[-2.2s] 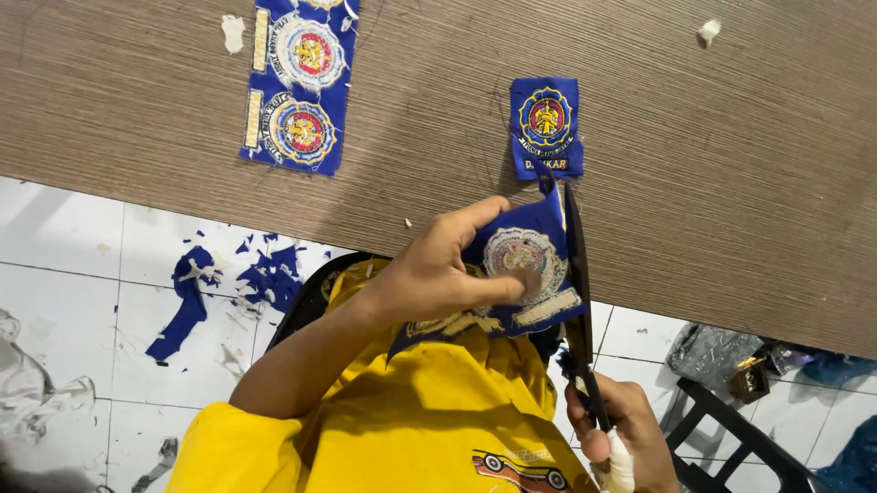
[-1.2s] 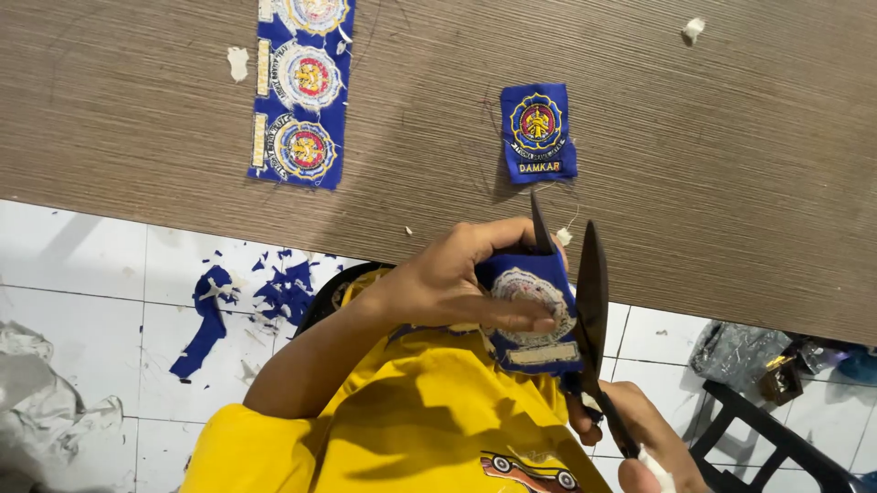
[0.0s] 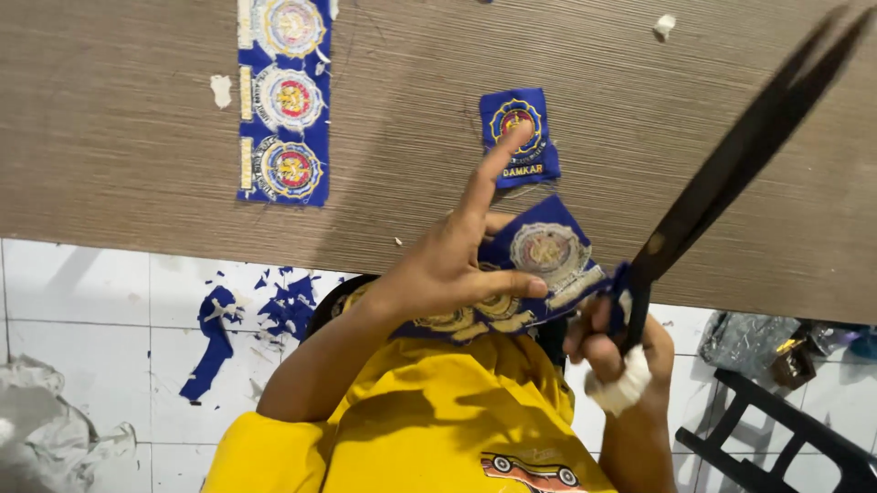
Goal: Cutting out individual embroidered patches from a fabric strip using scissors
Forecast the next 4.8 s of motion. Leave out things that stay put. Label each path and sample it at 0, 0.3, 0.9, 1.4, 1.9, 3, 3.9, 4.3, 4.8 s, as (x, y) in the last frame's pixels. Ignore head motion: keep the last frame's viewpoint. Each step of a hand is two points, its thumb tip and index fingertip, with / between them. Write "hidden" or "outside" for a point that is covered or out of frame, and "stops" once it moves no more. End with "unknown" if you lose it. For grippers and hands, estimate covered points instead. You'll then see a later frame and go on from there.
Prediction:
large black scissors: (678, 226) (756, 231) (772, 242) (632, 301) (613, 330) (599, 333) (594, 331) (584, 324) (579, 318)
blue fabric strip with embroidered patches: (528, 274) (548, 274) (518, 237) (494, 194) (506, 214) (515, 238) (501, 260) (509, 242) (520, 252)
blue patch with red-centred emblem: (504, 42) outside stops
left hand: (548, 292)/(522, 132) (546, 320)/(553, 234) (530, 259)/(522, 248) (510, 243)/(497, 194) (508, 265)/(511, 202) (497, 295)/(528, 222) (521, 278)/(506, 136) (528, 269)/(477, 129) (532, 281)/(487, 147)
right hand: (627, 327)/(601, 326) (603, 287)/(638, 296) (612, 289)/(647, 302) (681, 418)/(613, 381) (676, 433)/(628, 377) (666, 440)/(644, 421) (647, 435)/(621, 414) (636, 434)/(578, 389) (629, 437)/(584, 404)

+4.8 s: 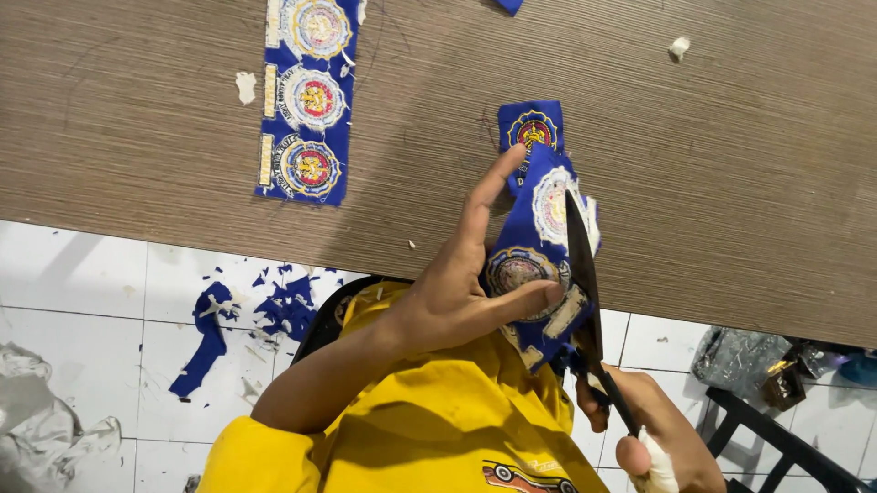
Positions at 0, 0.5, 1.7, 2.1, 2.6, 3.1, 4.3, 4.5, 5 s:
large black scissors: (589, 329) (589, 329) (591, 333) (595, 334) (591, 334) (598, 353) (663, 289) (704, 233) (782, 230)
blue fabric strip with embroidered patches: (541, 260) (546, 263) (528, 294) (543, 280) (533, 302) (531, 305) (531, 239) (565, 284) (582, 250)
left hand: (553, 289)/(512, 156) (554, 292)/(521, 158) (548, 307)/(524, 138) (557, 310)/(553, 157) (553, 314)/(576, 187) (556, 314)/(560, 282) (559, 233)/(553, 111) (585, 264)/(599, 246) (577, 325)/(580, 272)
right hand: (641, 448)/(590, 414) (639, 448)/(590, 415) (640, 448)/(608, 428) (646, 452)/(602, 430) (647, 453)/(612, 429) (655, 461)/(592, 386) (688, 419)/(624, 390) (658, 331)/(629, 316) (629, 272)/(651, 276)

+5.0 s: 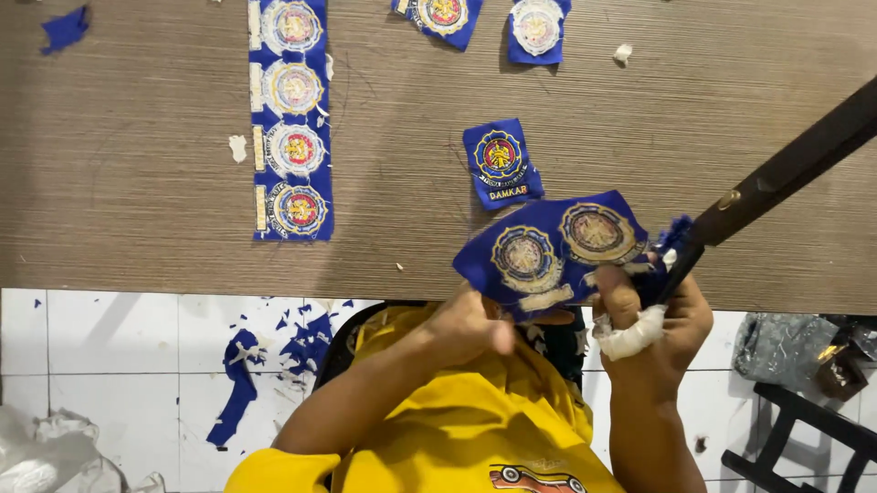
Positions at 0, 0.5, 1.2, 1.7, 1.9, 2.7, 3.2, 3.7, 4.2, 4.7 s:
large black scissors: (733, 205) (815, 241) (793, 210) (792, 247) (759, 225) (547, 300) (548, 290) (545, 288) (545, 279) (547, 287)
blue fabric strip with embroidered patches: (555, 251) (653, 230) (613, 238) (592, 251) (531, 185) (430, 186) (435, 189) (435, 192) (434, 191) (448, 203)
left hand: (555, 322)/(556, 271) (471, 249)/(481, 259) (569, 315)/(588, 258) (583, 287)/(568, 267) (534, 242)/(525, 238) (481, 214)/(465, 182) (490, 226)/(462, 184) (489, 230)/(467, 194) (490, 230)/(462, 175) (503, 246)/(452, 145)
right hand: (601, 265)/(623, 266) (688, 260)/(701, 274) (656, 276)/(667, 288) (668, 277)/(673, 264) (684, 307)/(654, 298) (612, 418)/(551, 355) (613, 395)/(592, 394) (606, 412)/(595, 392) (601, 411)/(599, 395) (616, 416)/(587, 391)

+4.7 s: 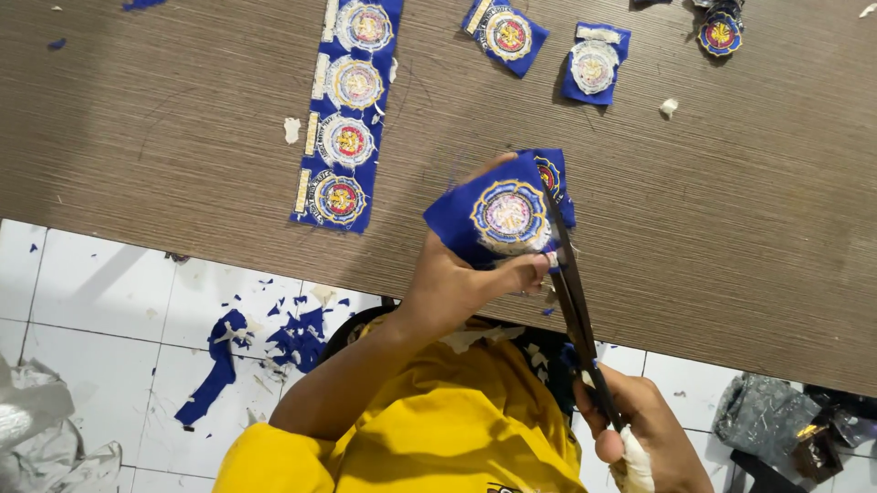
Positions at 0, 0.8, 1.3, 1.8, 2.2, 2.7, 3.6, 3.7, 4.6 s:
large black scissors: (575, 312) (577, 313) (582, 323) (588, 329) (588, 325) (592, 330) (585, 322) stops
blue fabric strip with embroidered patches: (500, 215) (502, 219) (526, 249) (539, 253) (551, 250) (535, 263) (518, 266) (518, 269) (532, 290)
left hand: (548, 265)/(512, 162) (542, 263)/(518, 162) (535, 260)/(511, 236) (538, 277)/(523, 229) (542, 281)/(531, 217) (540, 280)/(510, 213) (531, 279)/(519, 212) (542, 272)/(521, 205) (557, 301)/(563, 259)
right hand: (637, 445)/(597, 421) (612, 439)/(601, 422) (625, 445)/(583, 422) (617, 453)/(573, 425) (616, 446)/(575, 421) (619, 451)/(591, 427) (616, 444)/(602, 428) (620, 446)/(605, 429) (622, 438)/(601, 438)

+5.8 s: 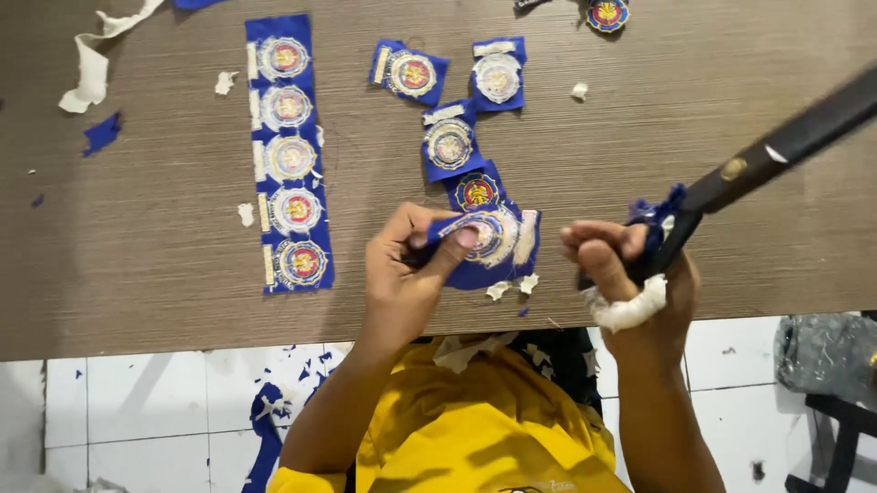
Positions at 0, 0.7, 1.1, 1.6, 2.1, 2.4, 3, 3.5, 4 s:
large black scissors: (726, 178) (797, 242) (600, 263) (563, 298) (590, 287) (592, 296) (648, 299) (600, 306) (596, 298)
blue fabric strip with embroidered patches: (486, 244) (457, 228) (471, 239) (456, 254) (468, 276) (467, 269) (479, 264) (485, 259) (482, 254)
left hand: (472, 238)/(463, 226) (434, 227)/(422, 231) (472, 247)/(445, 195) (434, 238)/(445, 212) (450, 256)/(465, 244) (459, 254)/(468, 237) (479, 267)/(464, 238) (481, 255)/(486, 227) (481, 252)/(482, 226)
right hand: (611, 280)/(623, 270) (732, 247)/(687, 261) (586, 358)/(576, 332) (559, 384)/(614, 372) (612, 349)/(642, 375) (598, 368)/(642, 360) (642, 382)/(655, 316) (624, 352)/(647, 393) (604, 351)/(638, 379)

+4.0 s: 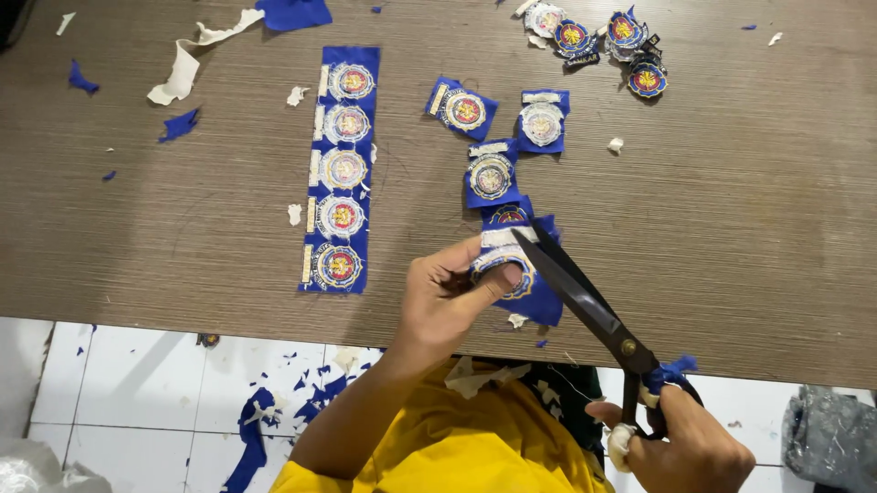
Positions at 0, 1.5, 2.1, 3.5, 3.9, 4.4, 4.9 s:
large black scissors: (617, 336) (677, 289) (736, 286) (733, 273) (704, 269) (680, 272) (607, 352)
blue fabric strip with embroidered patches: (521, 274) (547, 283) (579, 318) (552, 305) (539, 291) (558, 311) (515, 186)
left hand: (521, 272)/(523, 249) (517, 333)/(558, 315) (536, 337)/(566, 357) (555, 394)/(573, 342) (529, 316)/(528, 315) (541, 330)/(540, 305) (500, 238)/(500, 234)
right hand: (620, 388)/(653, 419) (635, 400)/(618, 382) (598, 365)/(633, 368) (592, 346)/(620, 355) (591, 347)/(612, 348) (596, 356)/(589, 356) (629, 476)/(591, 431)

